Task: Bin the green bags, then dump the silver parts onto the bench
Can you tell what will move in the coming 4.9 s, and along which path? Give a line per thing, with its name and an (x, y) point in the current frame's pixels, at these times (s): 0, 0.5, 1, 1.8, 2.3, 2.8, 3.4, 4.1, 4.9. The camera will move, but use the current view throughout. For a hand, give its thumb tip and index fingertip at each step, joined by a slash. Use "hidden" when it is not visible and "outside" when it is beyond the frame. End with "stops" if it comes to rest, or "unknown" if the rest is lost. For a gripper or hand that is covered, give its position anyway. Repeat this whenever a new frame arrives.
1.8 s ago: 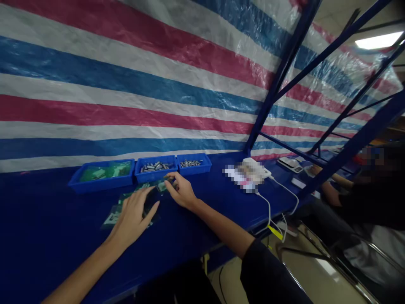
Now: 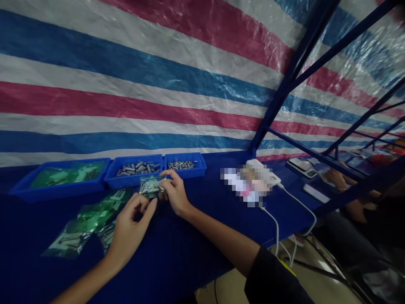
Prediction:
green bag of metal parts: (151, 187) (145, 189) (77, 165) (37, 181) hidden hidden hidden hidden hidden
green bag of metal parts: (106, 235) (106, 235) (106, 235) (106, 235) (106, 235) (120, 230) (144, 194) (136, 198) (33, 188)
green bag of metal parts: (115, 201) (115, 201) (115, 201) (115, 201) (115, 201) hidden hidden hidden (155, 201)
left hand: (155, 202)/(142, 215) (143, 195)/(143, 190) (70, 168)/(77, 167) (43, 175)/(46, 173) (98, 201)/(83, 199) (126, 209)/(123, 201) (131, 195)/(138, 197) (137, 205)/(139, 194) (41, 183)/(50, 178)
right hand: (160, 182)/(160, 176) (146, 195)/(149, 186) (141, 202)/(145, 185) (137, 208)/(138, 204) (120, 257)/(118, 217) (126, 239)/(122, 212) (154, 188)/(151, 174) (147, 197)/(152, 192) (141, 209)/(140, 203)

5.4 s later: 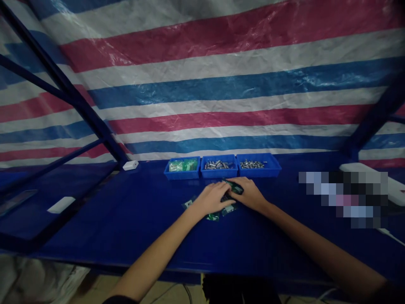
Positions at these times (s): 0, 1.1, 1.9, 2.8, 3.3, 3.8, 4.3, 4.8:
green bag of metal parts: (234, 189) (230, 181) (211, 166) (185, 166) hidden hidden hidden hidden
green bag of metal parts: hidden hidden (232, 195) (237, 189) (235, 188) (228, 183) (228, 179) (176, 163)
left hand: (235, 199)/(230, 192) (227, 184)/(227, 180) (209, 168)/(208, 165) (192, 166)/(192, 166) (234, 197)/(233, 193) (229, 186)/(228, 182) (221, 182)/(224, 182) (169, 161)/(171, 157)
right hand: (230, 191)/(227, 181) (232, 184)/(232, 178) (231, 184)/(233, 174) (230, 187)/(231, 182) (230, 185)/(239, 177) (228, 180)/(228, 172) (234, 179)/(232, 179) (231, 183)/(229, 175)

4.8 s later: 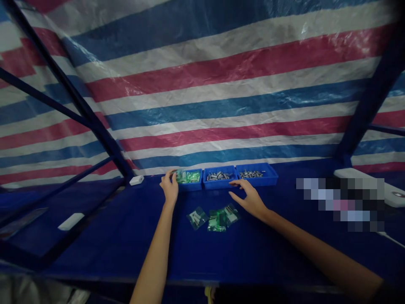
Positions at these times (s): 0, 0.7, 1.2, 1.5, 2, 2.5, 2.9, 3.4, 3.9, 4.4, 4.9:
green bag of metal parts: (180, 176) (180, 176) (180, 179) (177, 179) (174, 168) (180, 174) (184, 175) hidden hidden hidden hidden
green bag of metal parts: (230, 215) (230, 215) (229, 211) (229, 210) (227, 210) (228, 209) (230, 203) (231, 194) (229, 192) (219, 202) (220, 203)
left hand: (174, 174)/(176, 170) (175, 178)/(178, 172) (181, 177)/(182, 178) (180, 177)/(174, 174) (174, 164)/(171, 161) (183, 170)/(180, 167) (185, 164)/(186, 161) (220, 220)/(215, 195) (212, 198)/(217, 191) (217, 200)/(216, 202) (219, 203)/(218, 204)
right hand: (232, 192)/(230, 185) (227, 221)/(221, 205) (228, 224)/(223, 207) (228, 223)/(223, 206) (228, 222)/(223, 205) (228, 221)/(223, 204) (230, 217)/(226, 197) (229, 196)/(229, 183) (231, 189)/(230, 180) (223, 207)/(224, 199) (225, 203)/(224, 196)

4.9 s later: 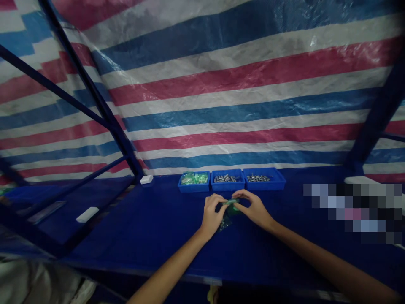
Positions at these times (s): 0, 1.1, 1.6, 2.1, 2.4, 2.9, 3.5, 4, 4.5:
green bag of metal parts: (228, 203) (199, 171) (200, 175) (199, 176) hidden hidden hidden hidden hidden
green bag of metal parts: (231, 209) (231, 209) (231, 209) (232, 205) (235, 202) (232, 198) (198, 176) stops
green bag of metal parts: (224, 223) (224, 223) (224, 223) (224, 223) (224, 223) (224, 223) (224, 223) (219, 212) (221, 213)
left hand: (228, 203)/(227, 205) (198, 171)/(200, 168) (202, 172)/(203, 174) (224, 216)/(223, 209) (229, 208)/(229, 207) (230, 198)/(227, 194) (198, 177)/(197, 179) (198, 180)/(199, 177) (200, 181)/(199, 177)
right hand: (234, 203)/(233, 197) (235, 210)/(227, 205) (232, 218)/(225, 215) (234, 210)/(230, 199) (237, 205)/(234, 192) (234, 204)/(236, 187) (239, 199)/(239, 183) (233, 214)/(226, 205) (231, 221)/(225, 205)

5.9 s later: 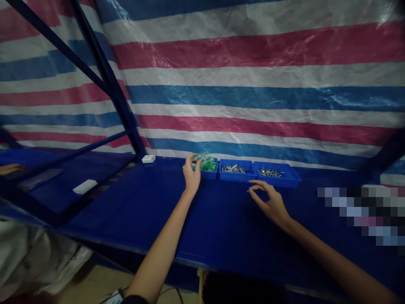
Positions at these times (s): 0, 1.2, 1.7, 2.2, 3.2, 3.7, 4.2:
green bag of metal parts: (201, 160) (191, 164) (194, 164) (195, 164) (195, 163) (193, 164) (197, 163)
left hand: (200, 161)/(198, 155) (188, 163)/(185, 157) (193, 165)/(194, 164) (198, 167)/(198, 166) (196, 166)/(199, 168) (187, 166)/(190, 170) (189, 166)/(190, 167)
right hand: (251, 191)/(249, 183) (247, 198)/(242, 191) (245, 200)/(239, 196) (245, 203)/(238, 200) (246, 202)/(240, 201) (251, 198)/(244, 196) (251, 196)/(244, 196)

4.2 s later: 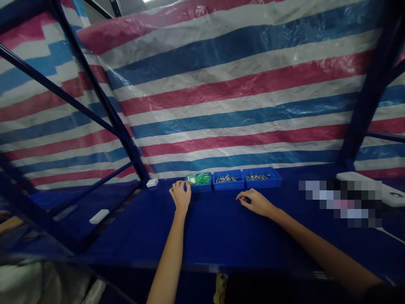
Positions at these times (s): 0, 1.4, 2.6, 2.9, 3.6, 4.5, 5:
blue plastic bin: (261, 178) (261, 178) (261, 178) (263, 178) (273, 197) (273, 190) (268, 188)
pile of small silver parts: (257, 177) (257, 177) (257, 177) (257, 177) (269, 195) (274, 195) (269, 215)
left hand: (187, 183)/(188, 184) (196, 185)/(196, 182) (230, 202)/(232, 203) (228, 205)/(231, 205) (261, 235)/(264, 229) (277, 198)/(268, 182) (272, 200)/(266, 189)
right hand: (241, 200)/(237, 201) (245, 201)/(240, 199) (248, 201)/(243, 200) (261, 191)/(260, 179) (277, 209)/(270, 200) (285, 210)/(287, 190) (281, 212)/(273, 195)

